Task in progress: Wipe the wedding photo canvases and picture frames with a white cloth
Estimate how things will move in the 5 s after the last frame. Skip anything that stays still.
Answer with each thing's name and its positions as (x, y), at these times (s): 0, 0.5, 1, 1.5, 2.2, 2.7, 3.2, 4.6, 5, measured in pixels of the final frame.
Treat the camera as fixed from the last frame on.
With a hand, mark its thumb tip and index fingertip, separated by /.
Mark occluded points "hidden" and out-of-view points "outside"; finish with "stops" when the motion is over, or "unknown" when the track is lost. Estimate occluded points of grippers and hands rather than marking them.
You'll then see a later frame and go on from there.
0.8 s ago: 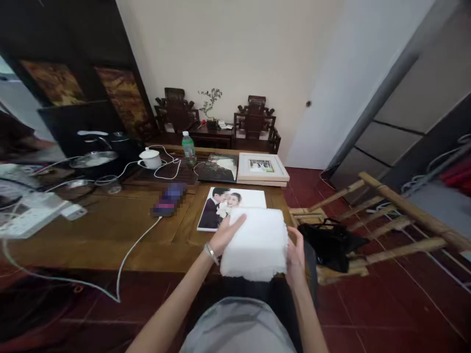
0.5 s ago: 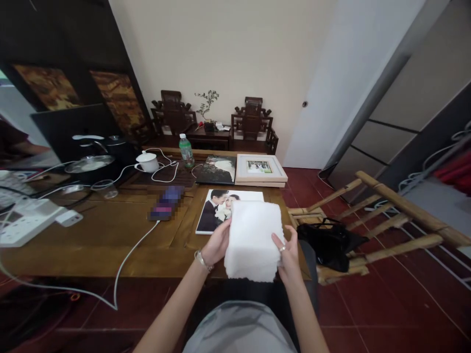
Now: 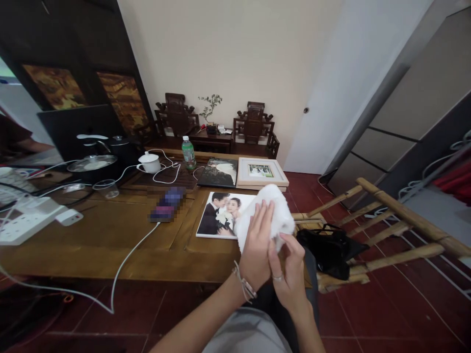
white folded cloth: (268, 214) (289, 218) (277, 220) (273, 229) (265, 211) (265, 226) (261, 199) (261, 197) (262, 226)
left hand: (279, 232)/(277, 204) (303, 265)/(307, 238) (218, 214)/(214, 201) (224, 215)/(227, 206) (223, 214)/(224, 202) stops
right hand: (273, 252)/(280, 233) (298, 228)/(302, 221) (280, 238)/(270, 241) (277, 248)/(263, 246) (266, 223)/(254, 218) (269, 247)/(256, 247) (260, 207)/(253, 204) (260, 204)/(252, 201) (264, 249)/(251, 248)

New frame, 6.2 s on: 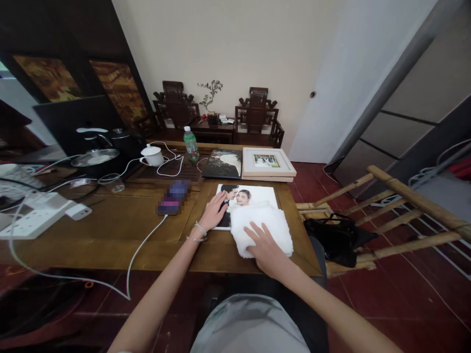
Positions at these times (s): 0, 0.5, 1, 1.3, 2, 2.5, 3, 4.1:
white folded cloth: (261, 228) (256, 188) (267, 223) (274, 199) (263, 214) (238, 187) (273, 194) (273, 203)
right hand: (257, 253)/(246, 251) (249, 197)/(242, 194) (270, 247)/(258, 250) (270, 213)/(260, 208) (266, 233)/(252, 232) (232, 195)/(225, 193) (272, 205)/(262, 201) (274, 218)/(264, 215)

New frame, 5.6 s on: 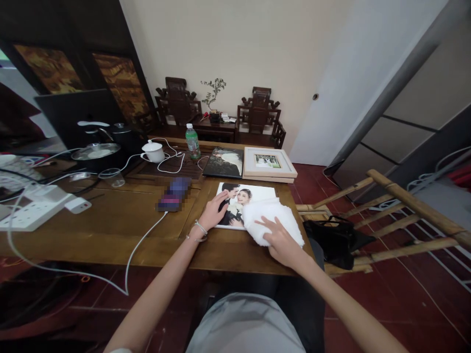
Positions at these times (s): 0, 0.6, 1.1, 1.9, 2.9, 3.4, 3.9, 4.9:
white folded cloth: (272, 223) (268, 191) (273, 222) (275, 225) (274, 207) (268, 208) (262, 190) (256, 187)
right hand: (276, 245)/(263, 247) (269, 203)/(259, 199) (278, 245)/(265, 247) (280, 249)/(266, 251) (275, 225)/(264, 222) (269, 226)/(257, 223) (260, 201)/(251, 198) (252, 193)/(245, 192)

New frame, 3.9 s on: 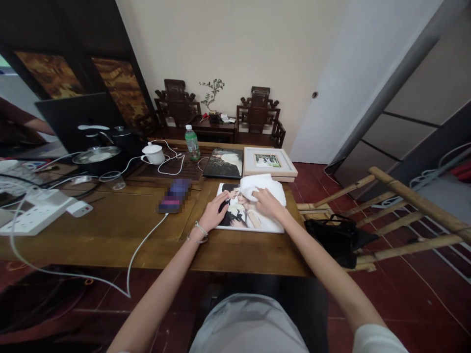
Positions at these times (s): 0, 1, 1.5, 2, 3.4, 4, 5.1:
white folded cloth: (263, 190) (257, 187) (260, 225) (257, 196) (243, 187) (278, 222) (273, 218)
right hand: (261, 201)/(252, 198) (252, 194)/(245, 192) (255, 248)/(244, 246) (251, 206)/(241, 202) (242, 196)/(235, 196) (283, 247)/(270, 246) (280, 241)/(267, 242)

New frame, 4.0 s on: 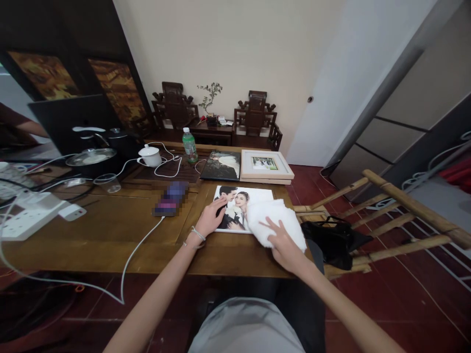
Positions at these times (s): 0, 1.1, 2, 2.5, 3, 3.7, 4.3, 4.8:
white folded cloth: (275, 225) (270, 220) (266, 192) (270, 225) (268, 194) (266, 213) (271, 217) (269, 206)
right hand: (280, 249)/(267, 248) (277, 243)/(264, 244) (268, 205)/(258, 203) (275, 250)/(262, 252) (267, 207)/(256, 202) (268, 230)/(256, 227) (271, 237)/(258, 236) (268, 222)/(258, 219)

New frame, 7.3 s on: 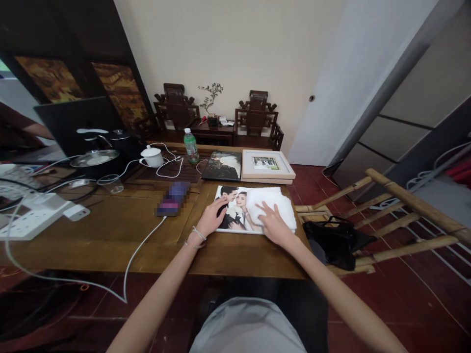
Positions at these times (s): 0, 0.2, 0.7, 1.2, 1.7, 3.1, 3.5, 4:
white folded cloth: (271, 208) (271, 229) (271, 196) (275, 226) (269, 194) (273, 196) (275, 231) (267, 191)
right hand: (269, 226)/(257, 224) (274, 255)/(259, 253) (270, 207)/(260, 203) (276, 249)/(263, 248) (268, 208)/(259, 205) (272, 208)/(263, 202) (277, 258)/(263, 256) (265, 200)/(256, 196)

